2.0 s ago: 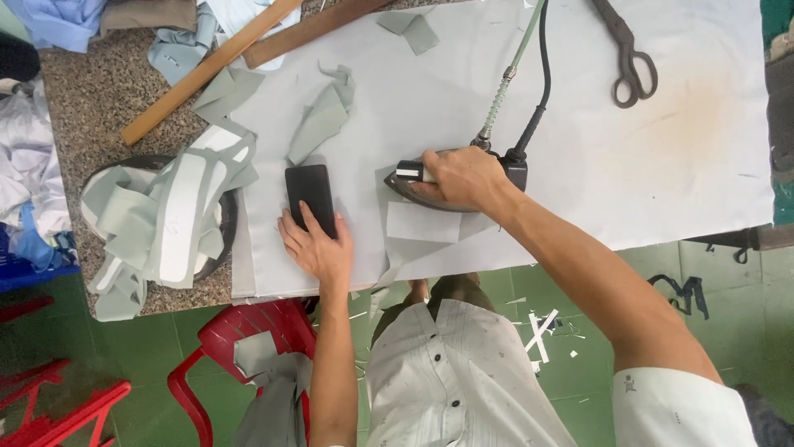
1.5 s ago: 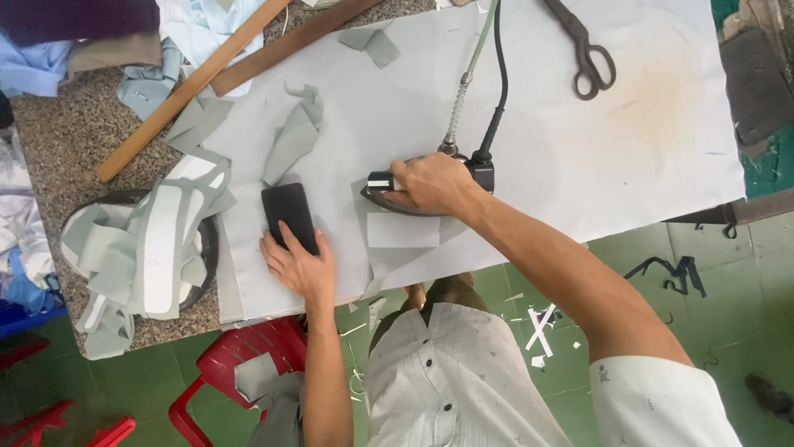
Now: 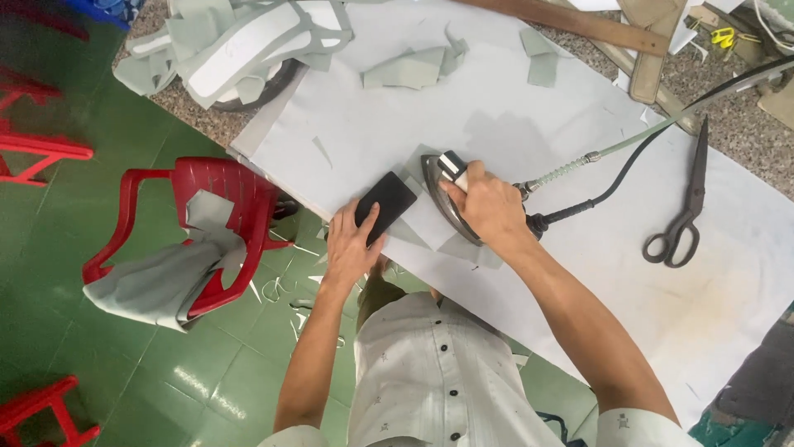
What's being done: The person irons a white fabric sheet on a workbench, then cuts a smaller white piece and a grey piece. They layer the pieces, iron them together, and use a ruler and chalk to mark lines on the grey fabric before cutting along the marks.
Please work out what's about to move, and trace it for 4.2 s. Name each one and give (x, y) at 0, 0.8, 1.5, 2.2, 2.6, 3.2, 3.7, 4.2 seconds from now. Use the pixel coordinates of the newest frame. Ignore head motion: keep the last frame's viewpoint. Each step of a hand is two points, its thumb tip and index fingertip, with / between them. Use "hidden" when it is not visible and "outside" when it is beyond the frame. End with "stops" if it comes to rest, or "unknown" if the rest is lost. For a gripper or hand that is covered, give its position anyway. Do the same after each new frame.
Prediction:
steam iron: (474, 202) (565, 162) (562, 159) (453, 197) (450, 200) (445, 210) (573, 261) (628, 311)
black rectangular block: (383, 206) (476, 214) (470, 207) (334, 111) (337, 112) (341, 148) (423, 196) (464, 109)
left hand: (383, 233)/(378, 206) (462, 230)/(500, 213) (459, 223)/(500, 208) (347, 132)/(324, 107) (349, 133)/(329, 104) (352, 172)/(335, 145) (417, 229)/(430, 198) (464, 154)/(468, 144)
right hand: (446, 185)/(473, 186) (547, 131)/(583, 121) (557, 138)/(584, 119) (431, 184)/(453, 170) (421, 188)/(449, 188) (416, 188)/(447, 190) (563, 233)/(591, 239) (628, 290)/(669, 282)

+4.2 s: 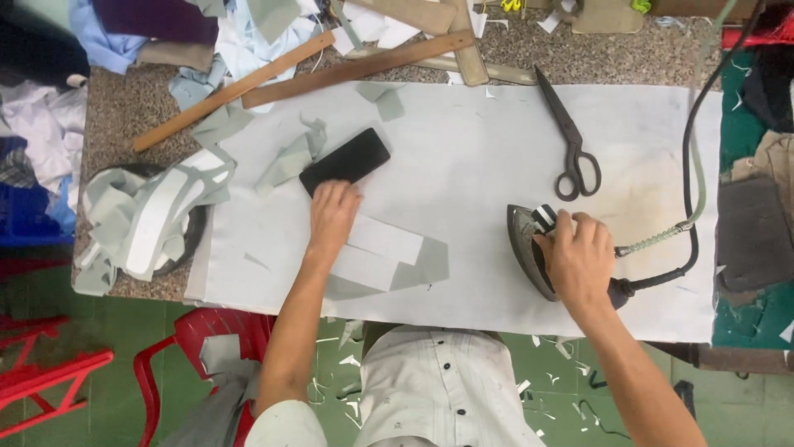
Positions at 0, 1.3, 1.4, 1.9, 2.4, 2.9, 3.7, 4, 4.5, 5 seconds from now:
steam iron: (553, 253) (560, 259) (560, 259) (555, 254) (470, 251) (413, 256) (411, 260) (412, 259) (504, 278) (497, 247)
black rectangular block: (345, 163) (336, 158) (336, 158) (331, 171) (375, 221) (372, 220) (373, 223) (373, 223) (379, 217) (292, 263)
grey fabric piece with white patches: (382, 257) (406, 246) (400, 242) stops
left hand: (360, 198)/(357, 189) (348, 272)/(357, 263) (344, 237)/(346, 220) (340, 193)/(334, 166) (391, 244)/(381, 216) (378, 226)/(382, 207) (378, 227)/(381, 208) (378, 227)/(382, 208) (391, 239)/(385, 210) (319, 266)/(290, 255)
right hand: (543, 236)/(564, 213) (486, 288)/(474, 283) (524, 274)/(510, 263) (540, 240)/(560, 217) (456, 230)/(486, 217) (403, 232)/(423, 246) (403, 233)/(421, 245) (402, 233)/(420, 244) (473, 269)/(497, 269) (469, 249)/(490, 230)

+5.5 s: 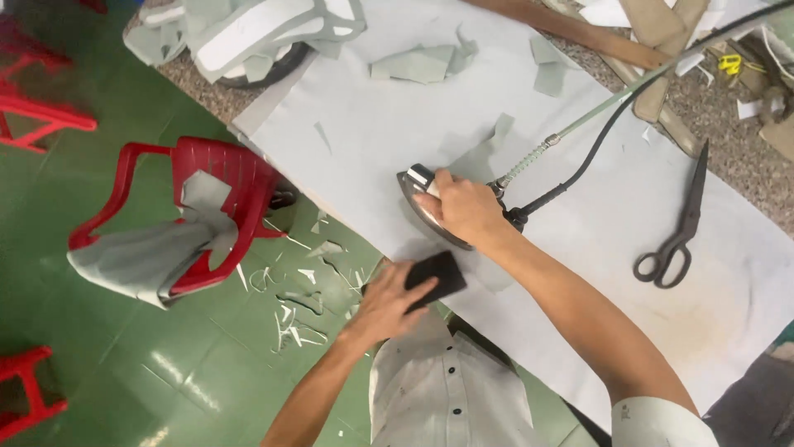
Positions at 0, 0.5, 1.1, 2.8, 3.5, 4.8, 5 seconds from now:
steam iron: (453, 207) (452, 201) (452, 205) (741, 402) stops
black rectangular block: (429, 281) (527, 285) (495, 273) (482, 117) stops
blue tailor's chalk: hidden hidden hidden hidden outside (677, 263) (614, 257)
left hand: (426, 309)/(438, 282) (528, 301)/(560, 291) (532, 305)/(534, 292) unknown
right hand: (418, 200)/(443, 187) (463, 229)/(455, 185) (422, 195)/(446, 192) outside outside (680, 269)/(672, 273) (614, 263)/(609, 267)

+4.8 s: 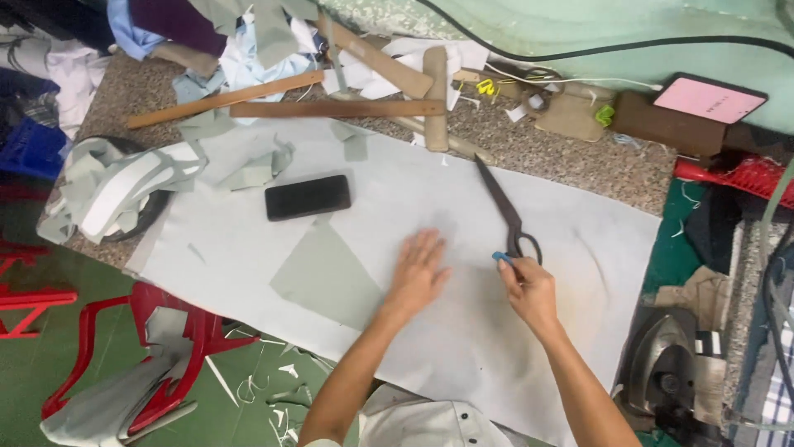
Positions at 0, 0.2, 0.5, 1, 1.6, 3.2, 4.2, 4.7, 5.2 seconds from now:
black rectangular block: (308, 197) (305, 198) (285, 163) (273, 147) stops
grey fabric piece with white patches: (323, 276) (323, 276) (323, 276) (325, 278) (337, 247) (317, 265) (322, 270) stops
blue tailor's chalk: (501, 258) (456, 271) (433, 256) (431, 252) (431, 252) (431, 252) (436, 254) (318, 208) (324, 180)
light wooden straight ruler: (226, 99) (226, 99) (226, 99) (226, 99) (226, 99) (227, 102) (264, 254) (286, 341) (309, 349)
left hand: (448, 270)/(442, 240) (345, 235)/(331, 205) (306, 185)/(304, 162) (319, 238)/(317, 230) (273, 250)/(274, 249) (345, 129)/(347, 105) unknown
right hand: (505, 263)/(505, 268) (457, 276)/(460, 281) (433, 259)/(446, 266) (350, 292)/(374, 269) (380, 300)/(374, 289) (354, 265)/(362, 256) (432, 250)/(444, 259) (318, 211)/(320, 208) (317, 182)/(323, 182)

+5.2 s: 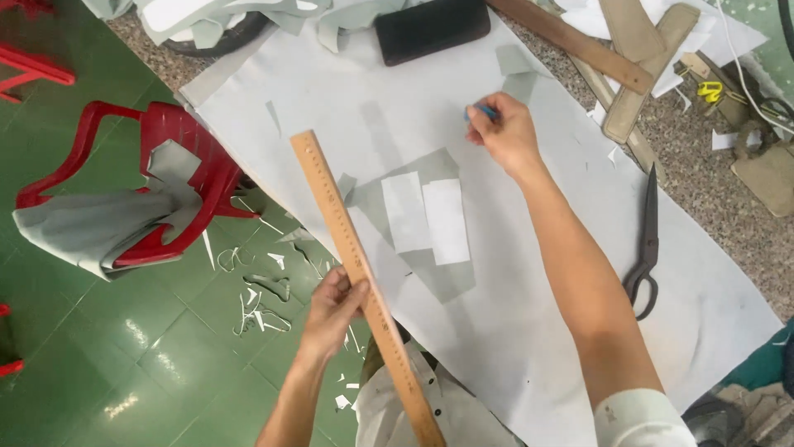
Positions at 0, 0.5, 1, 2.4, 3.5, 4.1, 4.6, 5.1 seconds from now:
blue tailor's chalk: (481, 112) (515, 210) (485, 204) (463, 189) stops
light wooden straight ruler: (366, 288) (441, 225) stops
left hand: (365, 283)/(365, 276) (440, 224)/(438, 229) stops
right hand: (471, 109)/(474, 112) (508, 218)/(510, 217) (484, 213)/(485, 205) (465, 201)/(465, 186) stops

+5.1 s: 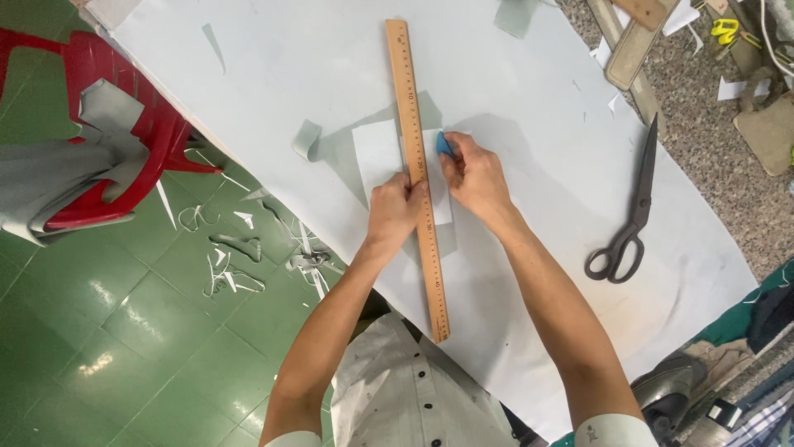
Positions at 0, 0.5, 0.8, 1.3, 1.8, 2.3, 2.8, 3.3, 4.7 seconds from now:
blue tailor's chalk: (443, 144) (439, 142) (432, 135) (427, 133) (483, 216) (469, 191) (446, 184) (427, 165) (398, 129)
light wooden straight ruler: (418, 180) (417, 181) (418, 180) (418, 180) (399, 162) (361, 171) (381, 172) stops
left hand: (421, 183)/(415, 195) (419, 181)/(414, 194) (420, 183)/(413, 194) (422, 183)/(414, 191) (407, 177)/(401, 187) (365, 179)/(362, 190) (379, 177)/(377, 187) (375, 176)/(375, 189) (384, 175)/(377, 189)
right hand: (444, 156)/(446, 138) (440, 154)/(441, 135) (435, 145)/(434, 128) (428, 143)/(426, 128) (485, 231)/(484, 211) (473, 207)/(473, 190) (449, 198)/(448, 181) (431, 180)/(431, 162) (403, 143)/(400, 124)

